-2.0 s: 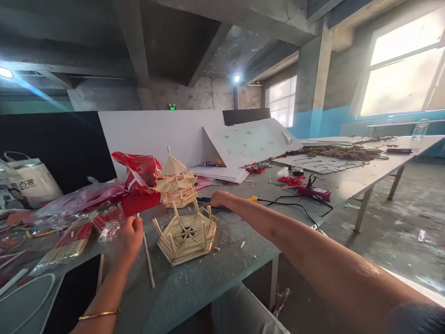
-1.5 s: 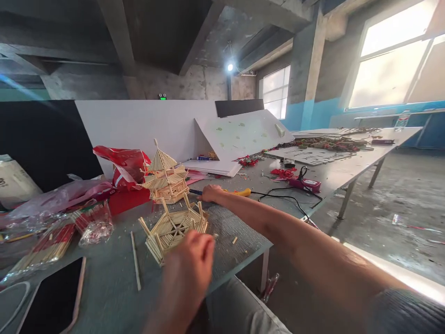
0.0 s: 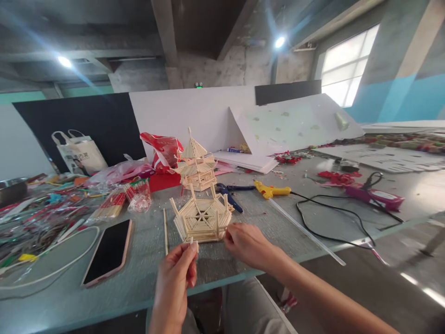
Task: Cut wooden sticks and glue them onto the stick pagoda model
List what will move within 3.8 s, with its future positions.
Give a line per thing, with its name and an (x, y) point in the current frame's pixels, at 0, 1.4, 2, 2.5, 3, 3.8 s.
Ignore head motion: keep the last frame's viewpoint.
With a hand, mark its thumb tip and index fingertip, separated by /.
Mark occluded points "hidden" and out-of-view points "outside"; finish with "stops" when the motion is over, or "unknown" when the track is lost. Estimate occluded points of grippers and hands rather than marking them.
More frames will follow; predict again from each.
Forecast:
short wooden stick piece: (191, 241) (171, 242) (152, 247) (149, 234) (162, 233) (157, 228)
short wooden stick piece: (197, 245) (178, 244) (167, 239) (160, 236) stops
left hand: (198, 242)/(196, 254) (179, 244)/(179, 253) (150, 251)/(153, 259) (150, 237)/(153, 246) (160, 236)/(161, 242) (155, 232)/(155, 238)
right hand: (230, 238)/(232, 243) (201, 251)/(202, 259) (188, 250)/(181, 250) (247, 233)/(244, 230) stops

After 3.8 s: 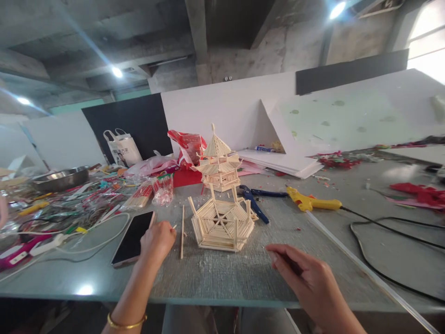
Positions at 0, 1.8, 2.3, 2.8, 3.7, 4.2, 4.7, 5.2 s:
short wooden stick piece: (175, 226) hidden hidden (199, 246) (219, 251) stops
right hand: (274, 257)/(267, 254) (229, 187)/(233, 189) unknown

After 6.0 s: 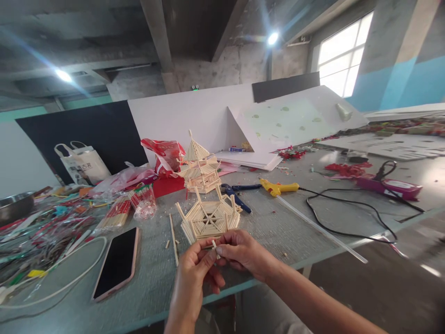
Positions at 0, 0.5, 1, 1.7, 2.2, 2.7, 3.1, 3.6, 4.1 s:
short wooden stick piece: (213, 245) (217, 244) (216, 247) (222, 257) (223, 257) (223, 253) (219, 254) (222, 260) (219, 255)
short wooden stick piece: (217, 254) (219, 252) (217, 246) (224, 254) (225, 250) (225, 248) (222, 253) (225, 258) (222, 252)
left hand: (217, 246)/(219, 242) (218, 252)/(220, 250) (220, 255)/(224, 262) (221, 255)/(226, 268) (225, 258)/(229, 268) (226, 256)/(229, 271) (222, 260)/(224, 276) (222, 259)/(228, 271) (223, 260)/(226, 275)
right hand: (217, 251)/(219, 258) (217, 248)/(220, 256) (217, 250)/(221, 260) (223, 251)/(229, 257) (221, 250)/(227, 257) (221, 250)/(226, 259) (224, 250)/(225, 261) (223, 251)/(227, 262) (230, 246)/(227, 253)

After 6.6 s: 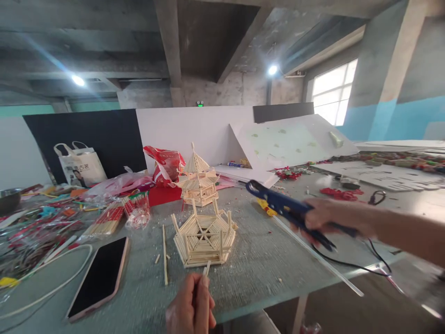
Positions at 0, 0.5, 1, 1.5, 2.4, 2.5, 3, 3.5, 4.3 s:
blue-handled cutters: (285, 208) (258, 279) (250, 282) (253, 284) (256, 276) (256, 275) (255, 263) (258, 237) (245, 209)
short wooden stick piece: (205, 271) (206, 261) (206, 262) (207, 265) hidden hidden hidden hidden hidden
short wooden stick piece: (208, 266) (209, 256) (208, 258) (209, 261) (212, 254) (212, 253) hidden hidden hidden
left hand: (209, 276)/(212, 294) (208, 269)/(212, 280) (207, 271)/(210, 279) (209, 269)/(212, 279) (211, 265)/(212, 267) (211, 263)/(212, 266) (211, 253)/(214, 261) (218, 229)/(219, 238) (207, 189)/(206, 193)
right hand: (304, 223)/(293, 227) (298, 327)/(282, 310) (288, 327)/(274, 312) (292, 325)/(281, 314) (295, 313)/(281, 311) (293, 309)/(280, 309) (290, 297)/(280, 296) (276, 264)/(291, 266) (231, 208)/(250, 216)

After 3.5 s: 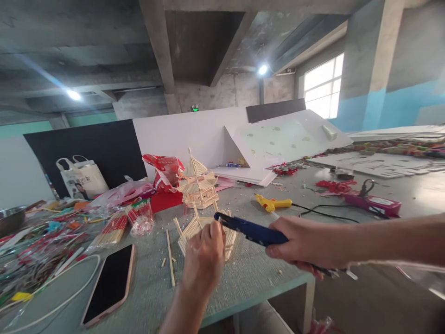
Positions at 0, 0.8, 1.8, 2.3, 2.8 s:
blue-handled cutters: (256, 233) (244, 208) (232, 206) (229, 206) (225, 206)
left hand: (218, 228)/(219, 237) (205, 191)/(204, 196) (169, 206)/(169, 212) (165, 207)/(166, 211) (164, 207)/(165, 213)
right hand: (273, 255)/(286, 256) (230, 208)/(250, 214) (233, 213)/(243, 213) unknown

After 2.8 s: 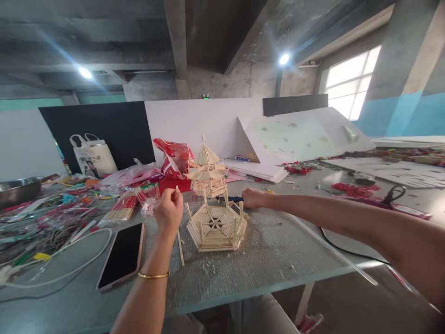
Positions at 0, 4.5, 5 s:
blue-handled cutters: (236, 199) (255, 196) (255, 196)
short wooden stick piece: (177, 187) hidden (162, 240)

